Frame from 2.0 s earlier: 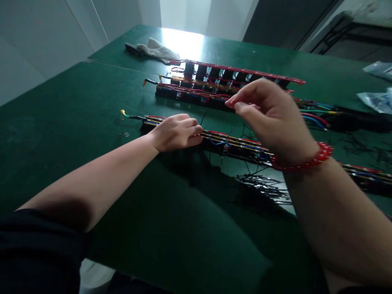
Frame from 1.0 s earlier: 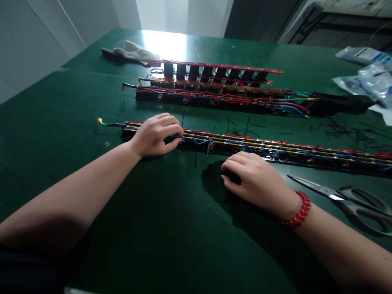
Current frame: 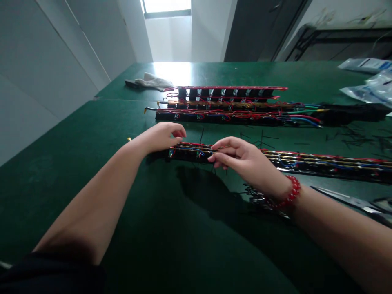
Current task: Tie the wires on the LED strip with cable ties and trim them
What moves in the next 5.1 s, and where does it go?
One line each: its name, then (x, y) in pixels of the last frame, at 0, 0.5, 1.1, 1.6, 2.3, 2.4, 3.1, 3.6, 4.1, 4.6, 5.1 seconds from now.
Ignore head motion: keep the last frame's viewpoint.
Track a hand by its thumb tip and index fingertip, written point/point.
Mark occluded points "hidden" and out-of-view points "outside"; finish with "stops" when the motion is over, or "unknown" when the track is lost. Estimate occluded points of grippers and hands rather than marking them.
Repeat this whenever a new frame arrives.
black cable tie: (205, 150) (178, 132) (177, 133) (173, 143) (173, 146) (173, 145) (172, 144) (173, 142) (174, 139) stops
left hand: (180, 139)/(185, 138) (171, 141)/(176, 142) (168, 141)/(175, 139) (168, 140)/(174, 142) (172, 141)/(177, 140) (171, 141)/(177, 140) (174, 140)/(173, 136) stops
right hand: (211, 155)/(213, 151) (177, 123)/(184, 124) (178, 127)/(186, 126) (174, 144)/(177, 144) (177, 147)/(176, 148) (177, 147)/(176, 148) (177, 148)/(174, 148) (175, 144)/(174, 144) (177, 140)/(176, 141) stops

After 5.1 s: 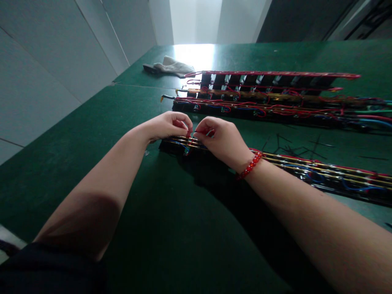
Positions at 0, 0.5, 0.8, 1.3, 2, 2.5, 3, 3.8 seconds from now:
left hand: (190, 135)/(190, 132) (190, 135)/(191, 132) (190, 134)/(190, 132) (188, 135)/(191, 132) (188, 135)/(192, 132) (192, 139)/(193, 134) (190, 128)/(189, 127) (191, 124)/(188, 125)

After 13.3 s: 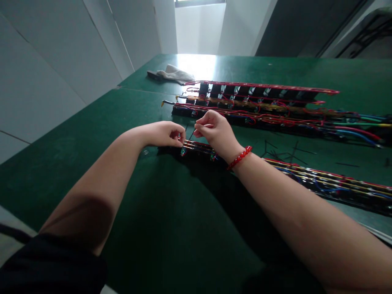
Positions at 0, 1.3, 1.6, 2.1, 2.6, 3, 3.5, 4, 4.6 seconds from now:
black cable tie: (191, 135) (186, 148) (186, 147) (185, 144) stops
left hand: (181, 146)/(181, 145) (177, 157)/(165, 160) (182, 158)/(169, 158) (183, 154)/(173, 152) (179, 152)/(175, 151) (181, 145)/(178, 144) (184, 144)/(184, 143) (182, 146)/(180, 148) (182, 147)/(177, 150)
right hand: (193, 125)/(200, 124) (187, 139)/(192, 136) (187, 139)/(192, 138) (186, 140)/(190, 138) (186, 140)/(190, 139) (184, 141)/(186, 141) (186, 143)/(186, 139) (187, 142)/(186, 140) (185, 145)/(184, 140)

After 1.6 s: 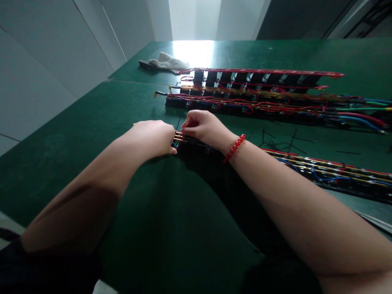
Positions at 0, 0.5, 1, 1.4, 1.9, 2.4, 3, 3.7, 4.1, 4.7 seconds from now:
black cable tie: (180, 140) (179, 137) (180, 135) (178, 134) (180, 133) (178, 134) (177, 135) (177, 134) (177, 132) (178, 131)
left hand: (176, 151)/(162, 152) (177, 147)/(168, 145) (173, 145)/(169, 144) (174, 138)/(172, 137) (178, 136)/(178, 135) (176, 138)/(174, 141) (176, 140)/(171, 143) (175, 139)/(171, 143) (175, 136)/(173, 138) (174, 136)/(174, 138)
right hand: (181, 132)/(186, 129) (180, 132)/(184, 131) (180, 132)/(183, 131) (177, 133)/(179, 133) (179, 135)/(180, 131) (180, 135)/(179, 133) (179, 138)/(178, 132) (179, 137)/(177, 132) (179, 133)/(179, 130) (179, 132)/(179, 128)

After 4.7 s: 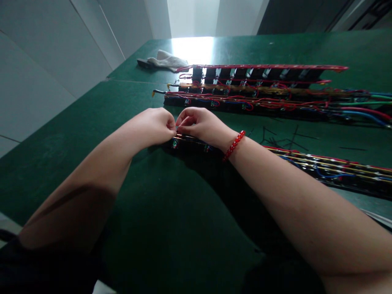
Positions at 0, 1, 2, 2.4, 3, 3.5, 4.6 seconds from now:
black cable tie: (176, 129) (178, 129) (174, 134) (174, 136) (173, 138) (176, 140) (172, 139)
left hand: (173, 135)/(172, 137) (172, 138)/(170, 139) (172, 135)/(165, 138) (171, 136)/(166, 140) (173, 144)/(165, 146) (171, 147)/(163, 152) (167, 153)/(161, 156)
right hand: (178, 131)/(178, 127) (182, 126)/(191, 115) (175, 137)/(172, 136) (174, 139)/(172, 138) (174, 141)/(171, 139) (175, 142)/(171, 139) (178, 138)/(172, 131)

